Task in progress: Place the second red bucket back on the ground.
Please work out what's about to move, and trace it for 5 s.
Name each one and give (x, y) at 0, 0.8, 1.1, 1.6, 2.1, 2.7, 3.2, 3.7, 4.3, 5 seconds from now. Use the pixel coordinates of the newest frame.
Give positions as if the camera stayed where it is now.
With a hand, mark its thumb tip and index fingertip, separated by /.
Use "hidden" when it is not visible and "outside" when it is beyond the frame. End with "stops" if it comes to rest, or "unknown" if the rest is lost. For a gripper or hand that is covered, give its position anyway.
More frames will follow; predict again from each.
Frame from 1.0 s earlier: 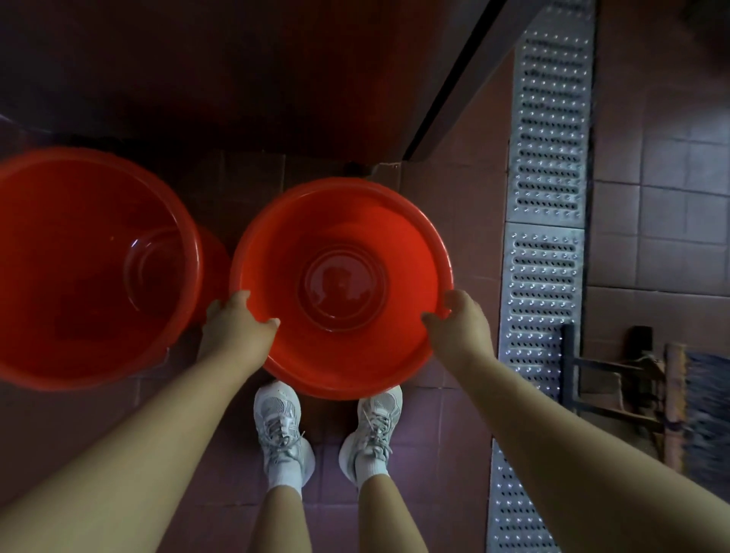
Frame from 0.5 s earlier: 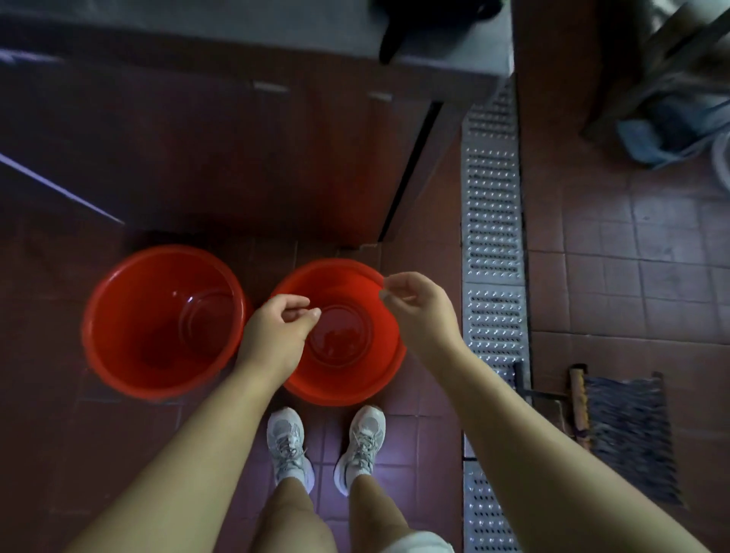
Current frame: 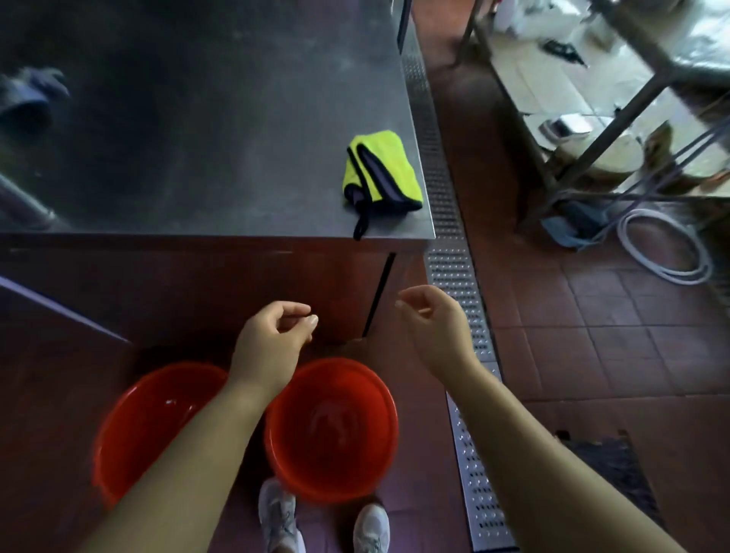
yellow cloth with black trim: (382, 174) (384, 190) (374, 200) (347, 212) (317, 237) (330, 243) (333, 232) (338, 249) (364, 175) (365, 220)
left hand: (312, 316)/(313, 311) (298, 193)/(298, 192) (313, 197)/(312, 195) (292, 180)/(260, 142) (286, 156)/(281, 136) (281, 204)/(272, 186) (254, 209)/(229, 190) (262, 190)/(285, 161) (302, 166)/(321, 150) (313, 219)/(314, 206)
right hand: (400, 303)/(398, 299) (355, 184)/(399, 161) (400, 188)/(399, 178) (375, 172)/(358, 150) (324, 182)/(318, 111) (323, 156)/(315, 147) (403, 183)/(380, 176) (386, 204)/(387, 200) (429, 168)/(415, 154) (422, 214)/(412, 201)

